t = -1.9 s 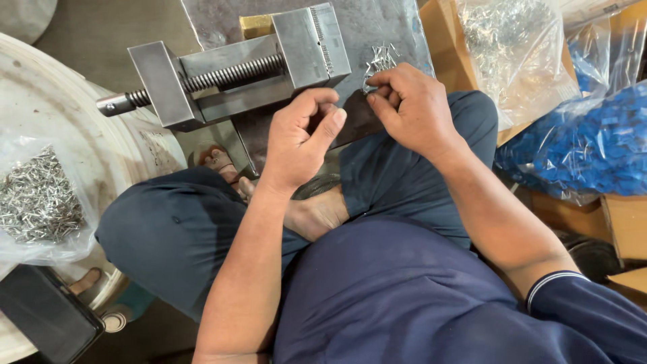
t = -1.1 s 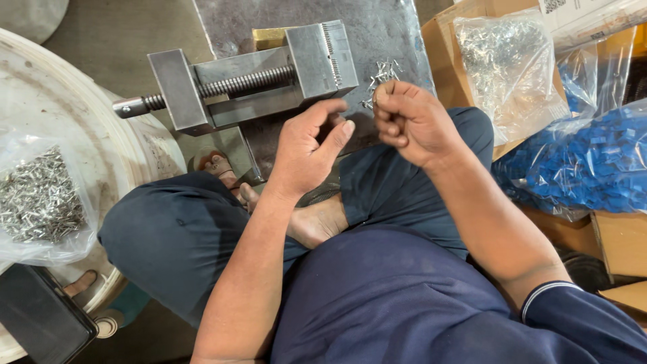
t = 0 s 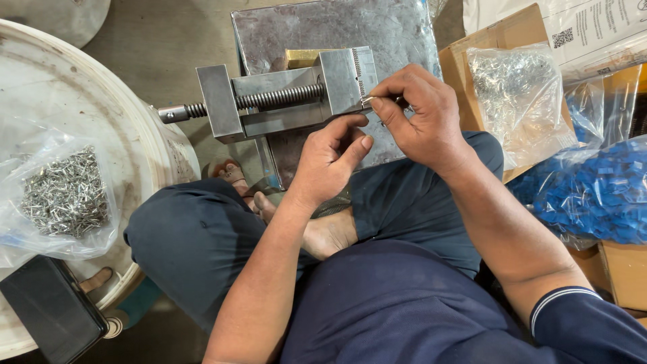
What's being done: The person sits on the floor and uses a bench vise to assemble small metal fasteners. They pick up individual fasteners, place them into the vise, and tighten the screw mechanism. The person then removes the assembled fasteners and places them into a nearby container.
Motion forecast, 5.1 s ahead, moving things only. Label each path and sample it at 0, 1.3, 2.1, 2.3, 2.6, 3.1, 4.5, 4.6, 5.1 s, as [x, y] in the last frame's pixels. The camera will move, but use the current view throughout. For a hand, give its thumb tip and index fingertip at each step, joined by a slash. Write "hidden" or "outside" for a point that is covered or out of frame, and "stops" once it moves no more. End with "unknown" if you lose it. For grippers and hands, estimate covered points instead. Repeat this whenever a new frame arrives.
left hand: [370, 142]/[367, 125] [365, 145]/[362, 128] [369, 145]/[365, 128] [371, 147]/[369, 131] [371, 145]/[372, 141] [371, 145]/[370, 143] [365, 138]/[360, 137] [361, 137]/[355, 144] [363, 140]/[354, 146]
right hand: [373, 99]/[378, 96] [381, 134]/[381, 127] [385, 133]/[384, 131] [394, 130]/[391, 132] [384, 133]/[381, 134] [384, 135]/[379, 135] [381, 110]/[383, 101] [384, 124]/[387, 119] [363, 157]/[367, 151]

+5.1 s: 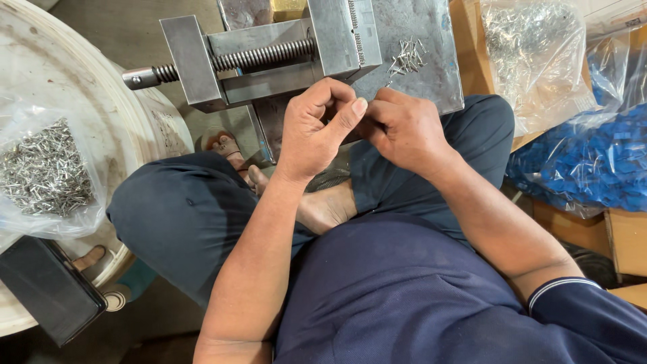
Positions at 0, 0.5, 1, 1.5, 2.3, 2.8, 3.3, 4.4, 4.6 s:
small silver metal fastener: hidden [377, 98] [375, 97] [368, 65] hidden hidden hidden hidden hidden
left hand: [363, 104]/[353, 111] [373, 109]/[371, 102] [371, 107]/[371, 102] [375, 109]/[370, 80] [379, 119]/[371, 81] [370, 121]/[362, 86] [376, 120]/[370, 84] [377, 126]/[368, 80] [371, 127]/[359, 81]
right hand: [363, 124]/[367, 117] [379, 95]/[390, 90] [382, 99]/[384, 93] [376, 65]/[381, 59] [398, 67]/[399, 54] [378, 96]/[380, 71] [370, 83]/[371, 62] [363, 86]/[362, 67] [361, 91]/[360, 69]

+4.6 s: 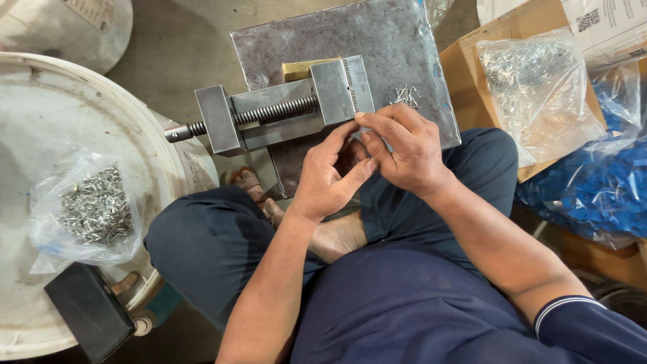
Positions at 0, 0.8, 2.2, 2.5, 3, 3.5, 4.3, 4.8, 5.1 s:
steel bench vise with screw handle: [281, 110] [255, 108] [265, 113] [264, 114] [263, 107] [276, 99] [274, 103] [275, 110] [275, 112]
rectangular brass bar: [300, 70] [300, 70] [300, 70] [300, 70] [300, 70] [289, 62] [400, 14] [360, 23] [356, 12]
left hand: [374, 164]/[363, 125] [133, 121]/[140, 111] [164, 99]/[165, 116] [166, 103]/[170, 124] [162, 89]/[169, 112] [175, 75]/[179, 100] [336, 122]/[299, 38] [325, 134]/[308, 77] [325, 136]/[310, 82]
right hand: [364, 133]/[362, 116] [369, 134]/[372, 117] [296, 146]/[294, 53] [307, 145]/[301, 69] [308, 113]/[296, 59] [295, 75]/[271, 57] outside outside/[355, 35] outside/[351, 40]

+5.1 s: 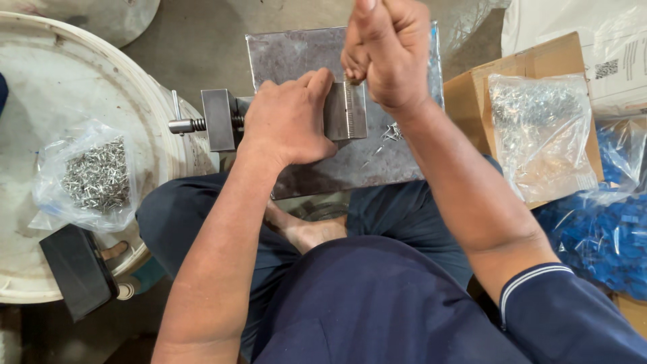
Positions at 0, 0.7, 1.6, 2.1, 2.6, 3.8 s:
left hand: [328, 144]/[323, 90] [327, 143]/[321, 93] [324, 145]/[320, 89] [323, 147]/[319, 86] [324, 144]/[320, 83] [344, 137]/[332, 61]
right hand: [368, 1]/[365, 63] [373, 40]/[366, 79] [391, 90]/[383, 120] [371, 100]/[372, 126] [353, 73]/[363, 105] outside/[334, 5]

